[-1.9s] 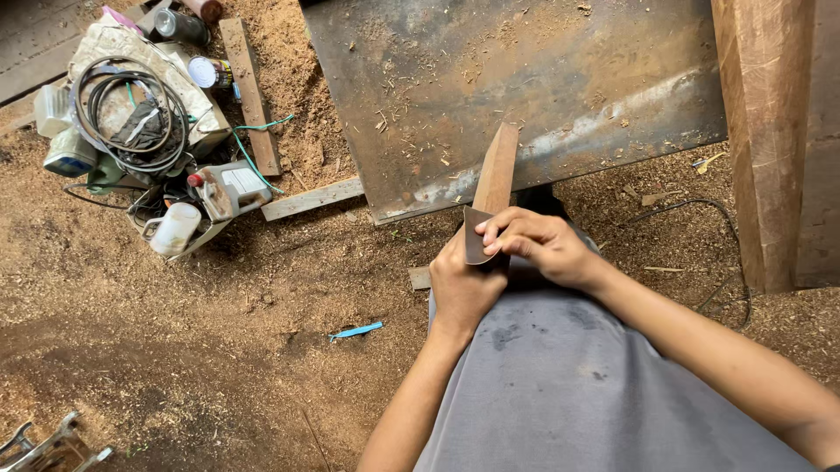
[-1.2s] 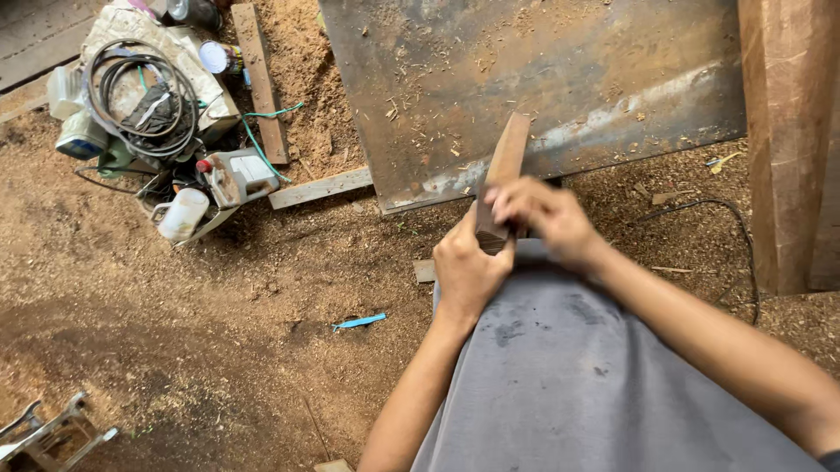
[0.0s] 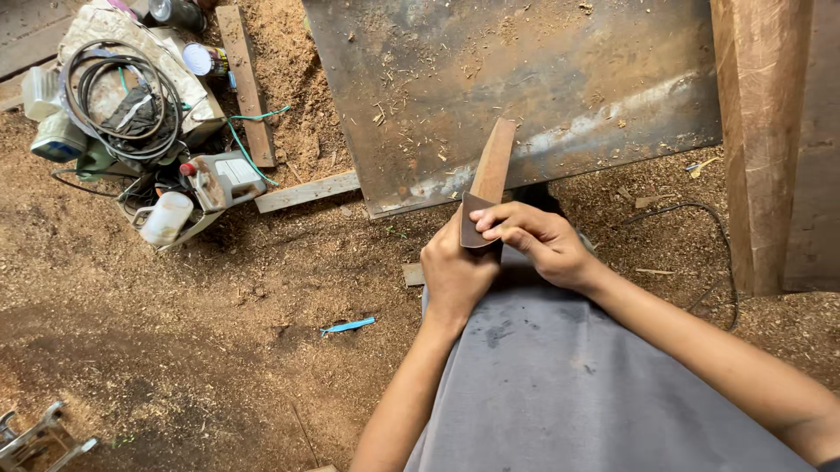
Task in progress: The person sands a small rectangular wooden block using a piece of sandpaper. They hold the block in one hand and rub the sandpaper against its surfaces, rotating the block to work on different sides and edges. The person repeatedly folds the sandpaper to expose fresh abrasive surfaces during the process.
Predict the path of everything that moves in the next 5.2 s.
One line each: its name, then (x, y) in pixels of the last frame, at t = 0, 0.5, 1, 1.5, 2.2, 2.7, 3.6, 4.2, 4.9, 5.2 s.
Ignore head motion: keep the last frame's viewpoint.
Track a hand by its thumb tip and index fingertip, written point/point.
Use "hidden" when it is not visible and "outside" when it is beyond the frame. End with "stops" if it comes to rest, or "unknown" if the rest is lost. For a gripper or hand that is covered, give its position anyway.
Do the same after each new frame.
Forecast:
long wooden block: (490, 181) (493, 190) (493, 186) (471, 178) (534, 173) (551, 193) (532, 149) (517, 176) (536, 178) (536, 180)
folded brown sandpaper: (478, 222) (512, 173) (523, 157) (538, 188) (549, 160) (581, 171) (558, 136) (531, 162) (574, 176) (568, 168)
left hand: (496, 234)/(481, 210) (506, 228)/(476, 200) (507, 224)/(475, 195) (476, 211)/(444, 185) (595, 253)/(550, 203) (436, 136)/(479, 100) (533, 170)/(508, 140) (509, 155)/(493, 167) (601, 161)/(584, 116) (539, 196)/(540, 151)
right hand: (513, 239)/(499, 242) (516, 162)/(500, 170) (524, 149)/(514, 146) (551, 152)/(547, 173) (537, 125)/(517, 140) (538, 154)/(526, 164) (573, 136)/(567, 135) (536, 170)/(532, 174) (551, 191)/(528, 155) (550, 203)/(520, 158)

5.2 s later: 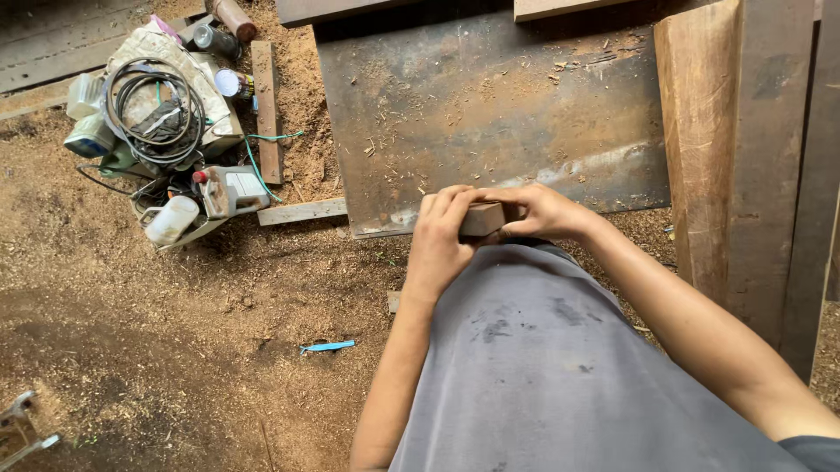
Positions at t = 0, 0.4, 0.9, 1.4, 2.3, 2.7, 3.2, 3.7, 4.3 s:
long wooden block: (483, 218) (472, 217) (467, 237) (454, 223) (458, 220) (463, 221) (468, 218) (463, 218) (461, 219)
folded brown sandpaper: (514, 212) (481, 203) (474, 216) (490, 200) (494, 207) (503, 205) (506, 206) (492, 209) (491, 206)
left hand: (481, 231)/(481, 192) (469, 237)/(451, 205) (451, 251)/(456, 228) (445, 247)/(428, 216) (452, 250)/(433, 213) (466, 247)/(450, 212) (473, 245)/(454, 210) (470, 243)/(451, 209) (449, 241)/(444, 213)
right hand: (497, 240)/(475, 199) (484, 199)/(468, 197) (487, 224)/(471, 214) (494, 221)/(490, 203) (500, 225)/(484, 194) (513, 219)/(490, 182) (512, 220)/(491, 186) (500, 227)/(480, 187) (490, 229)/(470, 179)

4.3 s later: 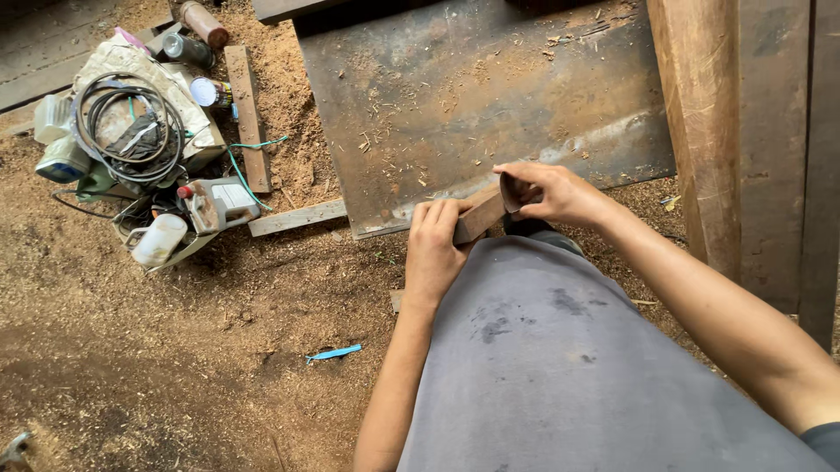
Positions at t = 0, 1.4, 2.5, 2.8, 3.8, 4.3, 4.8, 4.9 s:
long wooden block: (484, 210) (486, 206) (487, 206) (481, 211) (491, 202) (494, 191) (487, 198) (488, 200)
folded brown sandpaper: (512, 193) (490, 209) (504, 191) (484, 200) (512, 190) (514, 179) (497, 190) (491, 192)
left hand: (473, 234)/(467, 205) (488, 229)/(474, 201) (479, 228)/(468, 200) (481, 228)/(465, 199) (485, 227)/(472, 197) (482, 219)/(477, 188) (489, 218)/(472, 190) (490, 217)/(472, 190)

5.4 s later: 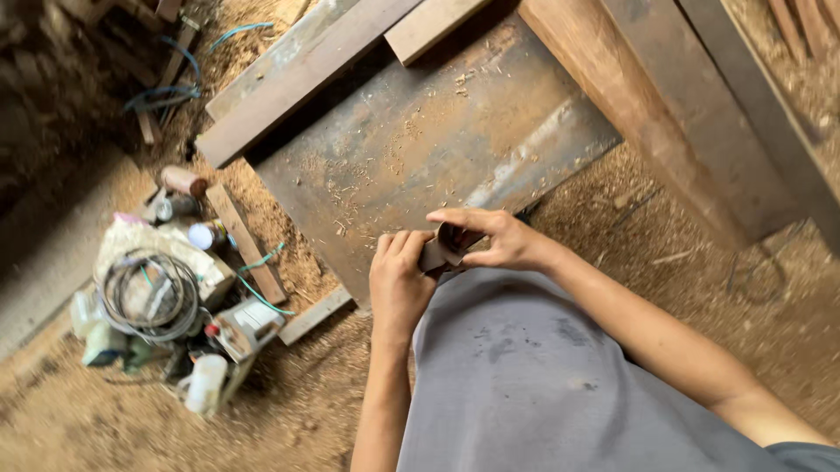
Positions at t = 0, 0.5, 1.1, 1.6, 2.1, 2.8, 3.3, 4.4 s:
long wooden block: (444, 249) (445, 224) (433, 231) (415, 250) (431, 264) (434, 260) (433, 262) (428, 254)
folded brown sandpaper: (453, 240) (462, 231) (454, 228) (441, 234) (442, 240) (449, 241) (432, 263) (431, 250)
left hand: (438, 264)/(433, 240) (434, 243)/(435, 218) (424, 249)/(427, 219) (409, 273)/(395, 249) (437, 282)/(416, 264) (439, 276)/(416, 259) (430, 273)/(415, 251) (425, 277)/(404, 260)
right hand: (463, 263)/(437, 215) (437, 258)/(456, 192) (433, 252)/(448, 196) (450, 261)/(413, 219) (457, 258)/(412, 234) (461, 264)/(412, 227) (457, 275)/(406, 239) (448, 263)/(405, 233)

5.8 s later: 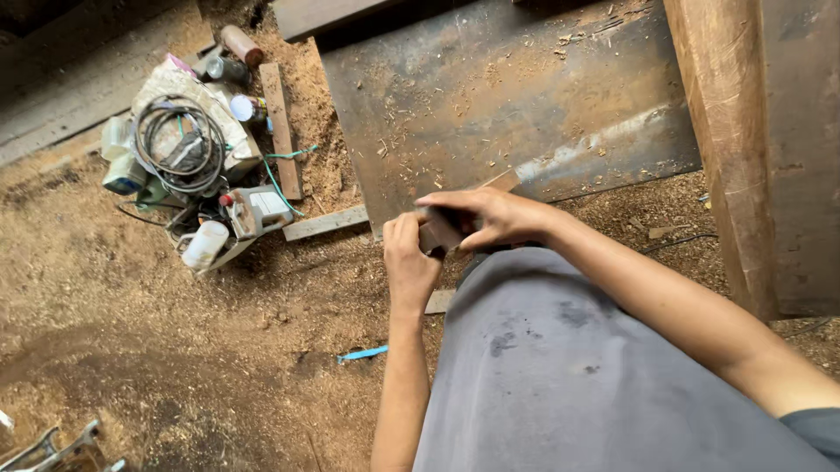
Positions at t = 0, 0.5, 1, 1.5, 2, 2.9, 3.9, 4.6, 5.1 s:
long wooden block: (462, 214) (457, 217) (464, 207) (479, 209) (505, 191) (459, 186) (430, 175) (431, 181) (452, 187)
folded brown sandpaper: (445, 227) (476, 204) (435, 243) (479, 217) (521, 203) (470, 191) (442, 177) (473, 172) (484, 161)
left hand: (441, 239)/(427, 215) (446, 243)/(428, 221) (436, 237)/(425, 213) (455, 226)/(461, 201) (491, 206)/(511, 179) (446, 199)/(449, 168) (410, 192)/(405, 162) (416, 207)/(402, 179) (445, 226)/(432, 199)
right hand: (465, 248)/(423, 198) (472, 231)/(437, 179) (456, 259)/(421, 207) (486, 246)/(461, 179) (493, 225)/(523, 158) (449, 215)/(475, 151) (429, 199)/(435, 138) (470, 197)/(453, 141) (488, 184)/(449, 146)

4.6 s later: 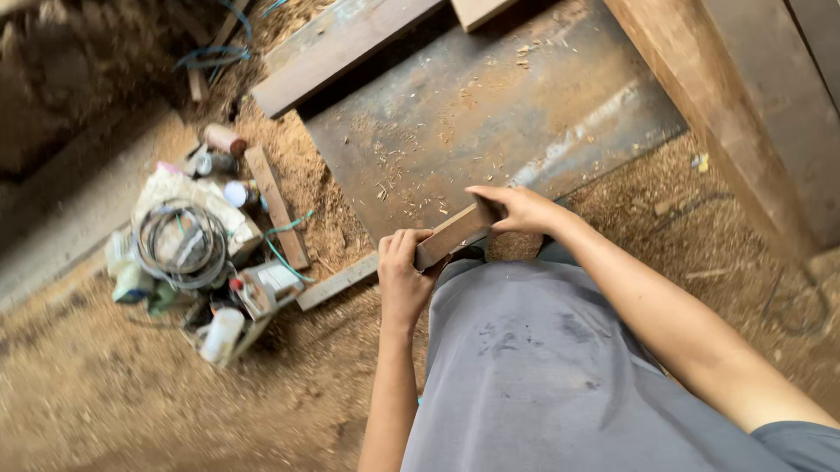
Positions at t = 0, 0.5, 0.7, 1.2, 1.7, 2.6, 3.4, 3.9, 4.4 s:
long wooden block: (457, 228) (478, 229) (487, 228) (475, 239) (471, 233) (479, 212) (440, 222) (432, 244) (443, 224)
folded brown sandpaper: (487, 210) (495, 197) (489, 225) (471, 247) (465, 248) (465, 225) (423, 239) (448, 225) (419, 259)
left hand: (448, 256)/(429, 232) (479, 267)/(462, 245) (495, 263)/(471, 248) (487, 272)/(457, 273) (476, 269)/(448, 263) (478, 244)/(448, 241) (423, 251)/(398, 243) (425, 272)/(401, 259) (428, 264)/(401, 248)
right hand: (490, 233)/(461, 186) (504, 217)/(458, 191) (510, 234)/(459, 217) (494, 245)/(446, 242) (486, 248)/(436, 239) (488, 237)/(433, 215) (447, 249)/(401, 222) (454, 247)/(417, 214) (450, 263)/(407, 234)

